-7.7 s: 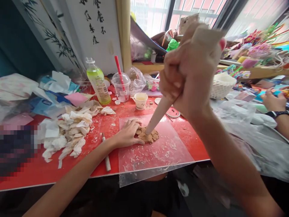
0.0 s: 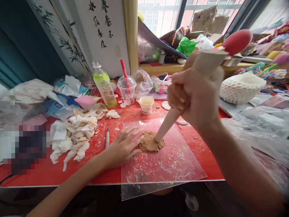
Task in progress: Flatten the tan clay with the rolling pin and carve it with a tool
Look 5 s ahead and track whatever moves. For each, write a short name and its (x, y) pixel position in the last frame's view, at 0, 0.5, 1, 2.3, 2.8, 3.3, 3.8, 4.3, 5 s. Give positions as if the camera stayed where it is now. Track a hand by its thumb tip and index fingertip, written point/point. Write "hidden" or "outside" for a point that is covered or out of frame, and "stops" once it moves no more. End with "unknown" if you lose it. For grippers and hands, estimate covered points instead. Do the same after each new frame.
wooden rolling pin: (174, 115) (190, 103) hidden (151, 136) (164, 133) (179, 107) (171, 110) (164, 112) (152, 116)
right hand: (186, 59)/(208, 72) (203, 35)/(219, 76) (134, 135)/(133, 118) (164, 139)/(163, 136) (167, 140)/(166, 126) (162, 107)/(165, 121) (151, 120)/(162, 126) (149, 125)/(157, 135) (136, 128)/(144, 136)

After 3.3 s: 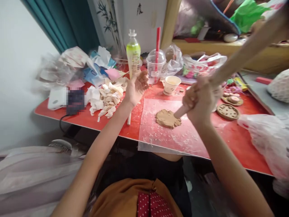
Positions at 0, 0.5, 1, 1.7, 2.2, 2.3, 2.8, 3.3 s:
wooden rolling pin: (216, 80) (207, 79) (195, 86) (182, 87) (179, 93) (185, 96) (187, 107) (181, 98)
left hand: (137, 71)/(146, 72) (167, 88)/(172, 92) (169, 89)/(175, 94) (164, 87)/(170, 91) (163, 86)/(170, 91) (164, 87)/(170, 91) (167, 89)/(173, 94) (167, 88)/(171, 93)
right hand: (196, 79)/(193, 95) (182, 89)/(190, 98) (174, 98)/(179, 109) (161, 99)/(167, 107) (160, 106)/(168, 109) (166, 103)/(174, 109) (170, 106)/(175, 112) (163, 108)/(170, 111)

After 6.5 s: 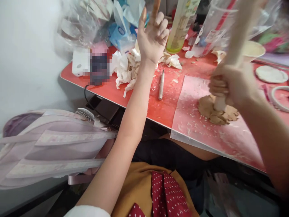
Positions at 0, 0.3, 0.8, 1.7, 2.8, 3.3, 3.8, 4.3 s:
wooden rolling pin: (234, 54) outside outside outside outside outside outside outside
left hand: (142, 13)/(161, 2) (153, 11)/(167, 2) (167, 6)/outside (182, 12)/(189, 12) (207, 27)/(218, 32) (194, 22)/(210, 24) (208, 25)/(219, 30) (209, 25)/(223, 31)
right hand: (212, 79)/(228, 82) (283, 76)/outside (240, 67)/(246, 81) (268, 73)/(277, 81) (262, 66)/(266, 75) (261, 59)/(276, 71) (248, 58)/(257, 67) outside

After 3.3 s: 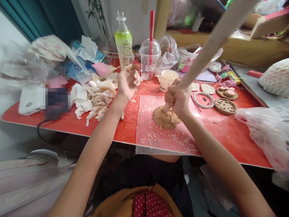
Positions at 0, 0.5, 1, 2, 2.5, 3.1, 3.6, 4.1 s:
wooden rolling pin: (192, 74) (180, 65) (218, 71) (187, 71) (178, 71) (187, 75) (182, 75) (204, 69)
left hand: (129, 63)/(136, 66) (137, 65)/(143, 69) (139, 65)/(146, 69) (135, 62)/(142, 66) (135, 63)/(140, 66) (133, 65)/(139, 68) (133, 64)/(138, 68) (136, 67)/(141, 70)
right hand: (168, 85)/(178, 90) (166, 83)/(173, 87) (192, 74)/(199, 80) (161, 87)/(170, 91) (156, 85)/(165, 89) (166, 89)/(175, 92) (158, 93)/(166, 94) (179, 85)/(187, 88)

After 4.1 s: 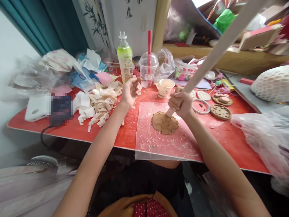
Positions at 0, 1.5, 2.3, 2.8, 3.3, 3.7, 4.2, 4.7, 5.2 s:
wooden rolling pin: (195, 81) (136, 103) (136, 108) (135, 109) (131, 114) (163, 116) (163, 117) (166, 119) (174, 124)
left hand: (136, 78)/(141, 80) (110, 101)/(104, 98) (111, 106)/(113, 113) (111, 107)/(112, 110) (112, 111)/(110, 113) (150, 110)/(143, 112) (156, 102)/(155, 99) (158, 102)/(156, 99) (159, 110)/(161, 106)
right hand: (174, 94)/(182, 97) (177, 98)/(164, 97) (174, 97)/(167, 100) (169, 92)/(168, 100) (171, 100)/(169, 103) (179, 107)/(173, 103) (173, 115)/(173, 104) (177, 122)/(176, 106) (179, 137)/(181, 117)

